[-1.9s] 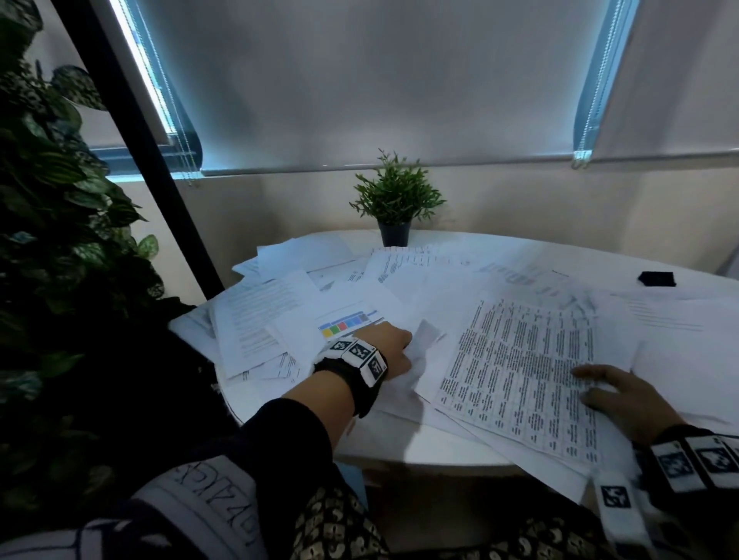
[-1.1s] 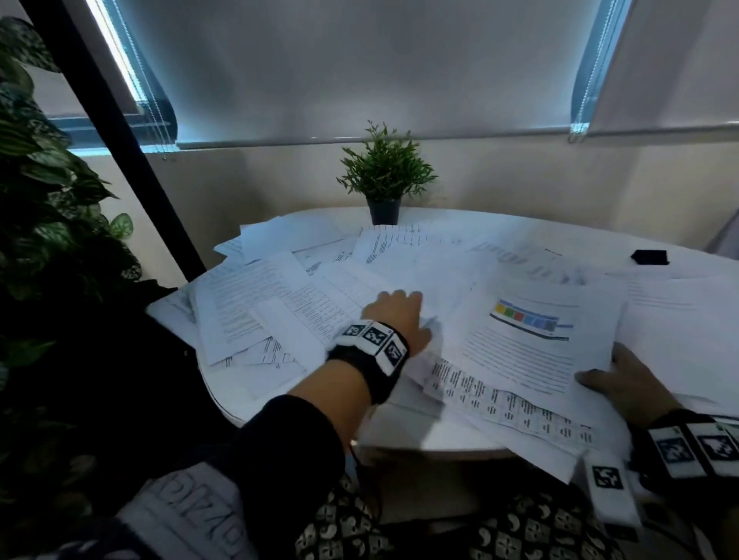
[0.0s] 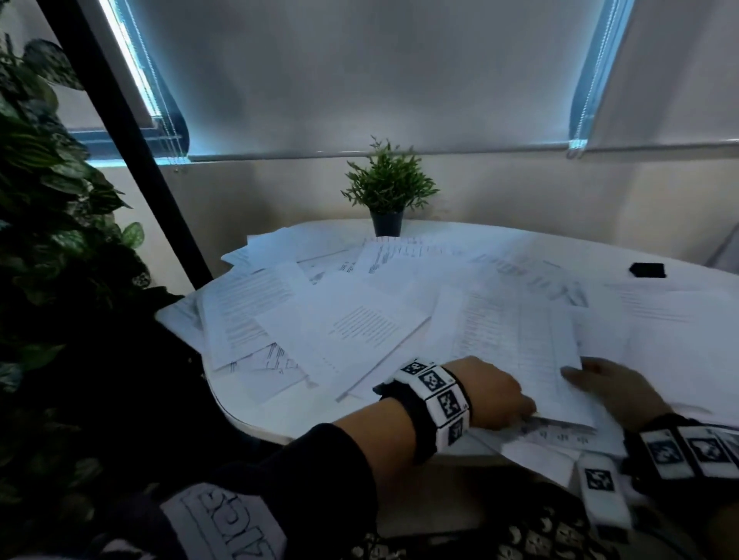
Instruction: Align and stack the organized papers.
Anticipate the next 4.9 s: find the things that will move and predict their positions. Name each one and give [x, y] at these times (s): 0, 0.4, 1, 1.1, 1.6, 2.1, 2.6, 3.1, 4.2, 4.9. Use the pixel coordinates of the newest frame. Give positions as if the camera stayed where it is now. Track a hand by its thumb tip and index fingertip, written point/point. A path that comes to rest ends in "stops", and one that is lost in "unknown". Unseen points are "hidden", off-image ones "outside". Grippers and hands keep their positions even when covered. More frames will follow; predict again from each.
stack of printed papers: [520, 375] [518, 375] [534, 371] [539, 365] [545, 359] [569, 342] [587, 279] [574, 279] [695, 344] [594, 336]
sheet with short paragraph: [346, 329] [343, 313] [501, 331] [524, 340] [528, 358] hidden hidden hidden hidden hidden
left hand: [508, 413]/[519, 404] [394, 345]/[381, 335] [495, 370]/[507, 366] [508, 398]/[510, 387] [464, 335]/[428, 337] [477, 313]/[434, 297] [483, 283]/[467, 258] [468, 263]/[454, 257] [424, 340]/[422, 325] [444, 330]/[454, 326]
right hand: [550, 366]/[558, 368] [573, 387]/[590, 346] [573, 352]/[563, 359] [564, 339]/[562, 360] [568, 381]/[604, 334] [594, 360]/[613, 312] [593, 345]/[610, 297] [573, 332]/[590, 304] outside [536, 375]/[536, 334]

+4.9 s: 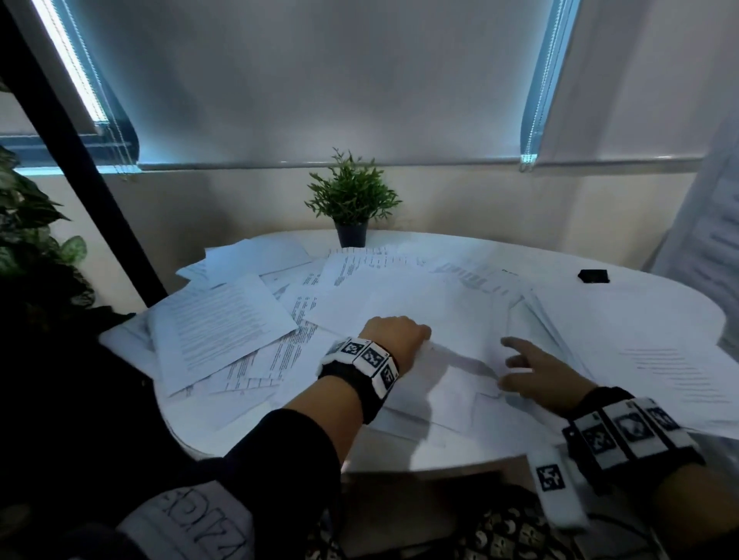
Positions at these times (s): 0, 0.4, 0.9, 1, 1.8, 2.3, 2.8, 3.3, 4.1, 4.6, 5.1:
bundle of sheets with dense tables: [427, 318] [410, 280] [303, 299] [296, 315] [276, 365] [282, 389] [277, 381] [280, 382] [296, 390] [283, 387] [295, 384]
sheet with dense table: hidden hidden hidden hidden [430, 286] [305, 368] [280, 365] [286, 371] hidden hidden hidden
sheet with dense table: hidden hidden hidden hidden hidden [376, 311] [375, 311] [381, 289] [302, 379] [291, 377] [305, 378]
sheet with dense table: hidden hidden hidden hidden hidden hidden hidden hidden [394, 304] [386, 309] [389, 263]
left hand: [409, 342]/[419, 337] [349, 266]/[366, 261] [237, 288]/[205, 268] [263, 335]/[252, 316] [249, 392]/[244, 367] [233, 354]/[247, 358] [242, 395]/[231, 358] [243, 399]/[232, 345] [264, 372]/[256, 375] [255, 393]/[245, 369] [263, 396]/[208, 345]
right hand: [497, 383]/[496, 342] [455, 306]/[465, 268] [353, 291]/[350, 289] [343, 306]/[343, 306] [451, 271]/[446, 270] [343, 391]/[387, 368] [382, 336]/[391, 303] [420, 287]/[420, 296] [357, 334]/[367, 351] [391, 352]/[397, 339] [415, 271]/[409, 261]

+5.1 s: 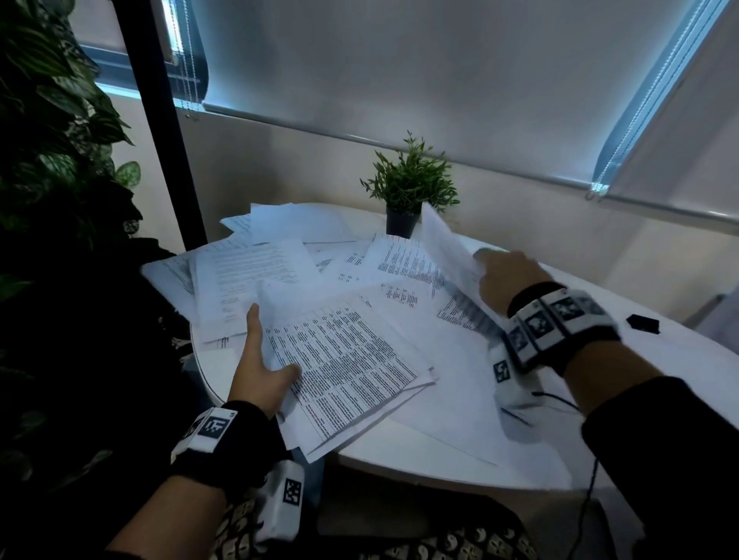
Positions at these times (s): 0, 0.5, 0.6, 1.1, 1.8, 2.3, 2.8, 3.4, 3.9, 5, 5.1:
bundle of sheets with dense tables: [344, 364] [346, 362] [345, 361] [361, 322] [495, 297] [677, 407] [646, 397] [675, 395] stops
sheet with dense table: [460, 263] [352, 357] [349, 356] [367, 328] hidden hidden hidden hidden hidden hidden hidden
bundle of sheets with dense tables: hidden hidden hidden hidden [413, 402] [449, 403] [442, 400] [443, 386] [397, 363] [356, 381] [346, 410]
sheet with dense table: hidden hidden hidden hidden hidden [493, 332] [493, 332] [493, 332] [498, 328] [442, 321] [387, 325]
left hand: [299, 366]/[257, 302] [281, 315]/[307, 333] [303, 326]/[300, 327] [321, 332]/[304, 326] [351, 317]/[352, 315] [389, 402]/[368, 363] [381, 397]/[370, 351] [350, 302]/[352, 306] [352, 353]/[345, 326] [318, 345]/[323, 359] [295, 321]/[321, 357]
right hand: [484, 278]/[476, 266] [423, 346]/[412, 326] [421, 347]/[413, 324] [403, 319]/[410, 303] [564, 324]/[562, 305] outside [657, 366]/[680, 345] [469, 411]/[491, 418] [464, 356]/[473, 343] [455, 338]/[444, 338] [402, 382]/[383, 384]

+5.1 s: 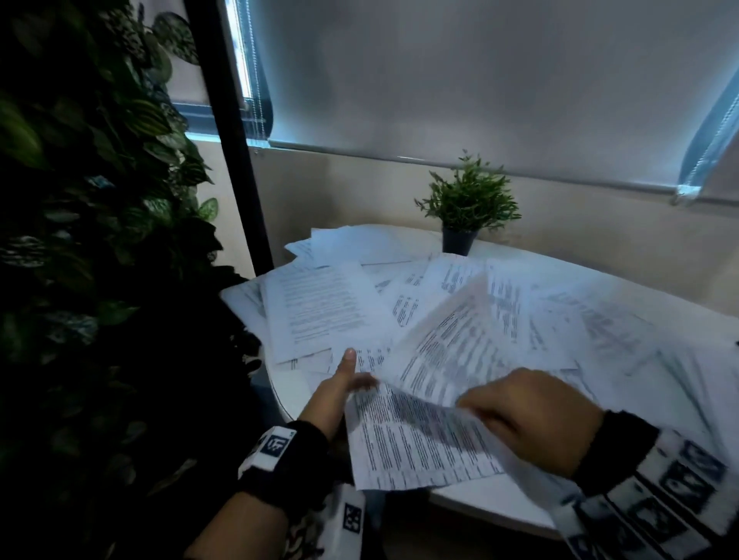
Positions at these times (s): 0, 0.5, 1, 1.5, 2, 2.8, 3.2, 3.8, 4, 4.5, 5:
bundle of sheets with dense tables: [416, 439] [435, 400] [461, 387] [489, 391] [484, 399] [648, 426] outside stops
sheet with dense table: [456, 352] [430, 392] [466, 381] [528, 376] [481, 397] hidden hidden hidden hidden hidden hidden
sheet with text paragraphs: [321, 308] [321, 308] [321, 308] [321, 308] [321, 308] [321, 308] hidden hidden hidden [440, 353] [534, 391]
sheet with dense table: hidden hidden hidden hidden hidden hidden hidden hidden hidden [326, 331] [338, 321]
left hand: [360, 346]/[385, 382] [384, 397]/[358, 392] [392, 359]/[395, 346] [408, 376]/[395, 364] [427, 367]/[391, 339] unknown
right hand: [475, 413]/[453, 414] [488, 394]/[501, 356] [538, 390]/[537, 372] [583, 383]/[581, 369] [543, 394]/[548, 374] unknown

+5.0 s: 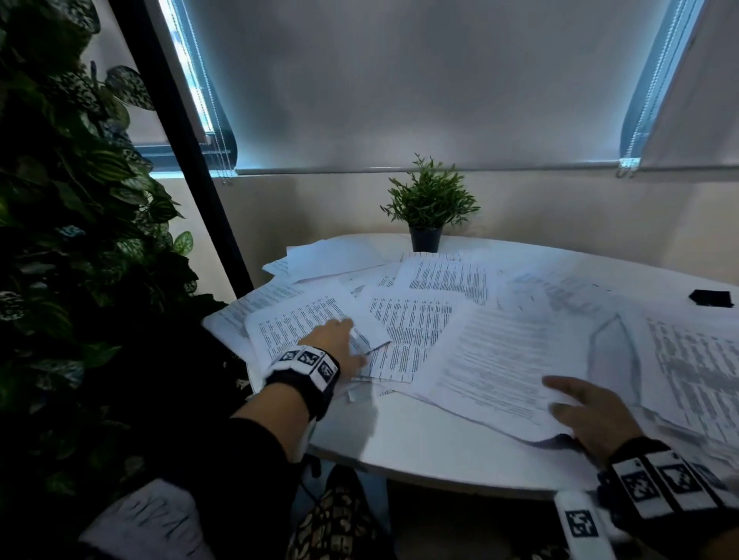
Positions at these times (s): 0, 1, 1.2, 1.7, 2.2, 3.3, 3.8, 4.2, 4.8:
sheet with text paragraphs: [502, 367] [491, 384] [520, 442] hidden hidden hidden hidden hidden hidden
sheet with dense table: [309, 329] [350, 321] [485, 344] [494, 388] [491, 390] [467, 436] hidden hidden hidden
sheet with text paragraphs: hidden hidden [314, 334] [310, 326] [313, 329] [511, 375] hidden hidden hidden
sheet with grid form: hidden hidden hidden hidden hidden [352, 326] [539, 390] [534, 391] hidden
sheet with dense table: [410, 329] [410, 329] [410, 329] [410, 329] [410, 329] [410, 329] [410, 329] [411, 332] [527, 349]
left hand: [366, 358]/[352, 326] [388, 339]/[388, 336] [501, 412]/[508, 398] [375, 361]/[350, 337] [366, 333]/[362, 339] [394, 341]/[395, 338] [476, 335]/[460, 326] [373, 356]/[340, 345] [441, 341]/[442, 334]
right hand: [550, 411]/[536, 386] [550, 414]/[537, 390] [559, 367]/[534, 382] [550, 410]/[558, 372] [549, 412]/[547, 384] [549, 408]/[544, 385] [573, 409]/[594, 379] [571, 409]/[588, 371] [588, 374]/[571, 376]

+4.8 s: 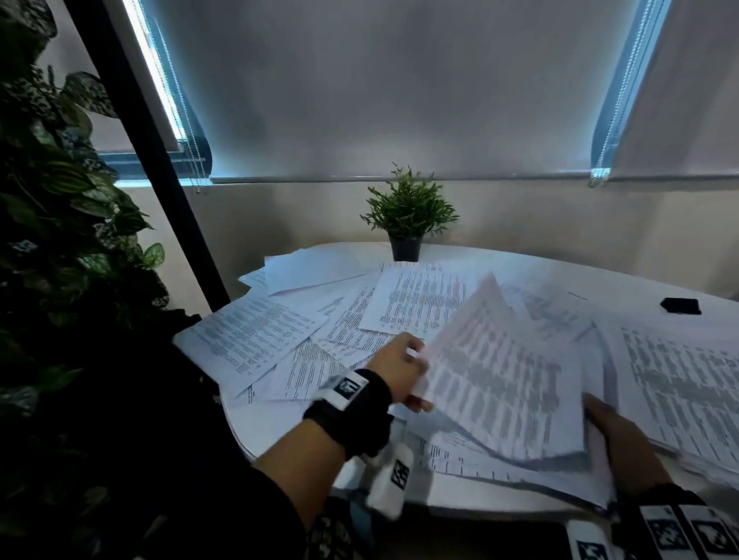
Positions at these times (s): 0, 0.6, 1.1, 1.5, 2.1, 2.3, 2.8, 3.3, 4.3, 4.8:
sheet with dense table: [502, 375] [504, 394] [502, 398] [520, 416] [525, 415] [544, 458] hidden hidden hidden hidden
sheet with dense table: [248, 337] [249, 329] [271, 323] [379, 343] [398, 344] [499, 374] [511, 415] [517, 419] [515, 420] hidden
sheets with boxed form: hidden hidden hidden hidden [352, 362] [352, 362] [352, 364] [358, 356] [328, 288] [525, 419]
left hand: [420, 357]/[421, 349] [296, 353]/[278, 326] [303, 319]/[298, 320] [386, 379]/[376, 378] [387, 343]/[389, 345] [470, 412]/[513, 405] [346, 372]/[292, 369] [301, 363]/[299, 361] [276, 311]/[268, 309] [443, 386]/[445, 381]
right hand: [566, 389]/[549, 391] [544, 425]/[590, 374] [551, 424]/[570, 377] [555, 427]/[556, 399] [554, 425]/[550, 399] [568, 385]/[545, 405] [550, 425]/[565, 386] [544, 421]/[568, 380] [554, 428]/[573, 379] [578, 390]/[555, 378]

